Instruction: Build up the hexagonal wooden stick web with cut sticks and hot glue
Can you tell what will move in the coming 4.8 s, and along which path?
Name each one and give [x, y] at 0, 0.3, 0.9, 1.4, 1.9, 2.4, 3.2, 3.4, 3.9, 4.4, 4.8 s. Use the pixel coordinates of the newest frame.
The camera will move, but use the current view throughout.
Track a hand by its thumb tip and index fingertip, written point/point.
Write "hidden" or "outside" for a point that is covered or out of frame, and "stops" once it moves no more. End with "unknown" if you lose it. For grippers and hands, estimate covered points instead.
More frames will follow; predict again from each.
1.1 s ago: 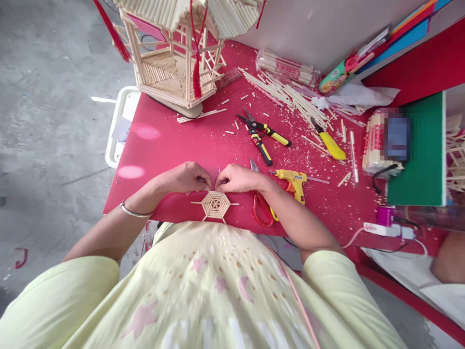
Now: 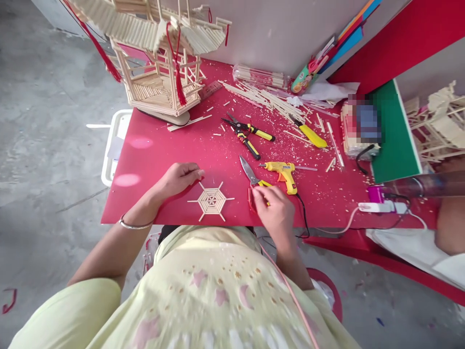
hexagonal wooden stick web: [211, 201] [211, 201] [211, 201] [211, 201] [217, 184] [216, 177] [216, 171] stops
yellow hot glue gun: [283, 173] [285, 172] [305, 155] [305, 173] stops
red and yellow handled scissors: [256, 184] [256, 184] [256, 184] [255, 182] [273, 174] stops
left hand: [205, 173]/[198, 182] [207, 172]/[203, 174] [201, 179]/[190, 192] [194, 203]/[196, 200] [199, 182]/[199, 183] [200, 174]/[199, 176] [203, 164]/[202, 164] stops
right hand: [258, 193]/[255, 189] [293, 190]/[298, 184] [298, 172]/[305, 170] [252, 198]/[253, 186] [257, 182]/[252, 172] [235, 178]/[234, 179] [234, 174]/[235, 176] [234, 175]/[235, 177] [237, 175]/[234, 176] [240, 175]/[238, 167] [238, 175]/[236, 170]

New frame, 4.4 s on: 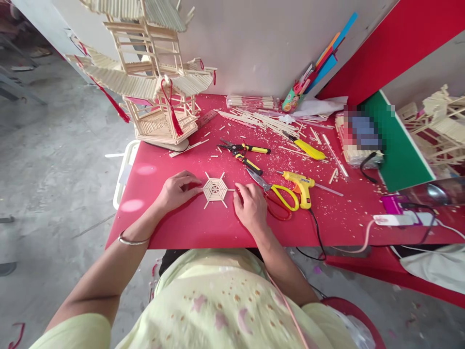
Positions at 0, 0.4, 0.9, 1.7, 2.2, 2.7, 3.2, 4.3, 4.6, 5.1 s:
short wooden stick: hidden hidden hidden hidden hidden hidden hidden [205, 150] [206, 157] [205, 175]
left hand: [202, 189]/[201, 184] [201, 189]/[201, 187] [200, 181]/[199, 183] [207, 158]/[208, 162] [208, 159]/[210, 161] [208, 161]/[210, 162] [208, 160]/[209, 161] [201, 153]/[203, 147] [199, 161]/[204, 161] [198, 177]/[200, 178]
right hand: [236, 193]/[234, 186] [235, 194]/[233, 189] [239, 209]/[233, 202] [223, 131]/[222, 129] [212, 157]/[212, 161] [216, 176]/[217, 177] [216, 142]/[217, 143] [205, 147]/[207, 148] [221, 170]/[223, 171] [226, 209]/[225, 211]

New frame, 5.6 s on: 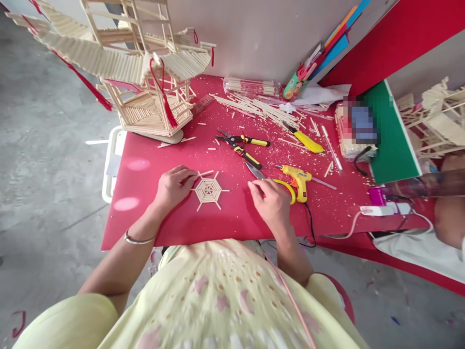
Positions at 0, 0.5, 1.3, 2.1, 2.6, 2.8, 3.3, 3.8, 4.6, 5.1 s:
left hand: [195, 177]/[198, 177] [194, 176]/[198, 177] [191, 181]/[194, 182] [192, 183]/[191, 186] stops
right hand: [251, 184]/[251, 185] [240, 201]/[240, 200] [223, 205]/[224, 205] stops

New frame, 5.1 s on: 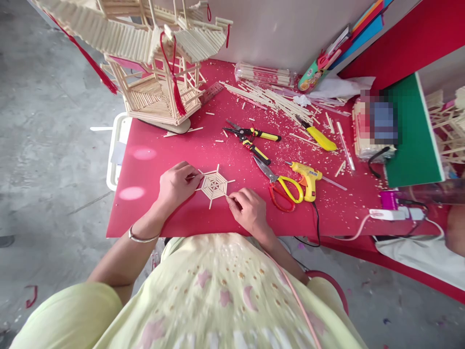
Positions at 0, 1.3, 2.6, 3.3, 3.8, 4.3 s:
black and yellow snips: [251, 139] [251, 139] [251, 139] [246, 135] [265, 134] [234, 160]
short wooden stick: [209, 173] [209, 173] [208, 174] [215, 134] [197, 124] [205, 129]
left hand: [199, 175]/[197, 178] [199, 175]/[197, 179] [200, 175]/[197, 179] [209, 139]/[202, 147] [193, 132]/[190, 143] [199, 136]/[195, 147]
right hand: [229, 199]/[230, 200] [229, 200]/[230, 200] [228, 199]/[229, 199] [245, 150]/[255, 133] [278, 137]/[243, 141] [240, 178]/[231, 159]

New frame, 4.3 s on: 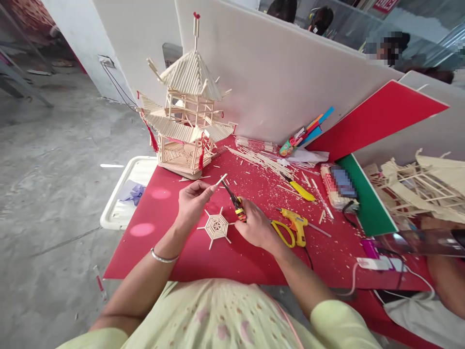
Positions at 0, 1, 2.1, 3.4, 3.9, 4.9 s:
red and yellow handled scissors: [279, 231] [279, 231] [279, 231] [279, 231] [270, 225] [242, 208]
black and yellow snips: [238, 205] [236, 206] [244, 212] [246, 183] stops
short wooden stick: [219, 181] [229, 190] [232, 197] [224, 190] stops
left hand: [215, 186]/[209, 193] [224, 196]/[224, 199] [233, 204]/[226, 210] [228, 193]/[224, 194] [232, 198]/[229, 197] [229, 197]/[228, 199]
right hand: [241, 220]/[235, 204] [237, 218]/[236, 203] [248, 225]/[243, 216] [243, 193]/[251, 185] [279, 236]/[277, 222] [231, 220]/[237, 202]

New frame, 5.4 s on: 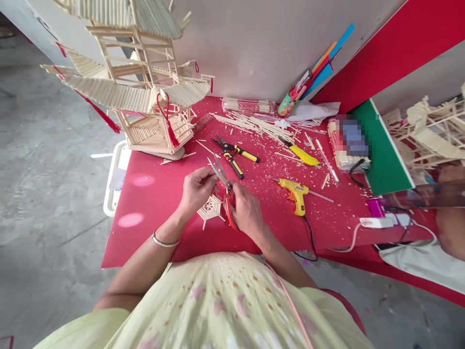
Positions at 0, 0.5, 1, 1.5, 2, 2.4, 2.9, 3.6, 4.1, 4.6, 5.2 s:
red and yellow handled scissors: [229, 191] [238, 189] [234, 188] [235, 192] [235, 193] [243, 191] [237, 195] [238, 196] [239, 193] [237, 194] [235, 195]
short wooden stick: [215, 174] [220, 170] [219, 173] [220, 175] [220, 177] [225, 175] [221, 177] [217, 172] [228, 181] [223, 178] [222, 178]
left hand: [220, 176]/[221, 178] [225, 171]/[224, 174] [224, 174]/[221, 176] [225, 176]/[223, 179] [224, 178]/[225, 181] [230, 176]/[228, 178] [227, 176]/[223, 177] [219, 172]/[213, 173] [229, 184]/[227, 182] [225, 180]/[224, 180] [226, 178]/[224, 180]
right hand: [227, 198]/[227, 183] [230, 194]/[228, 180] [227, 197]/[227, 183] [229, 200]/[229, 187] [230, 200]/[230, 187] [237, 197]/[235, 187] [233, 202]/[232, 187] [232, 201]/[234, 189] [231, 195]/[234, 183] [234, 201]/[234, 186] [233, 204]/[232, 187]

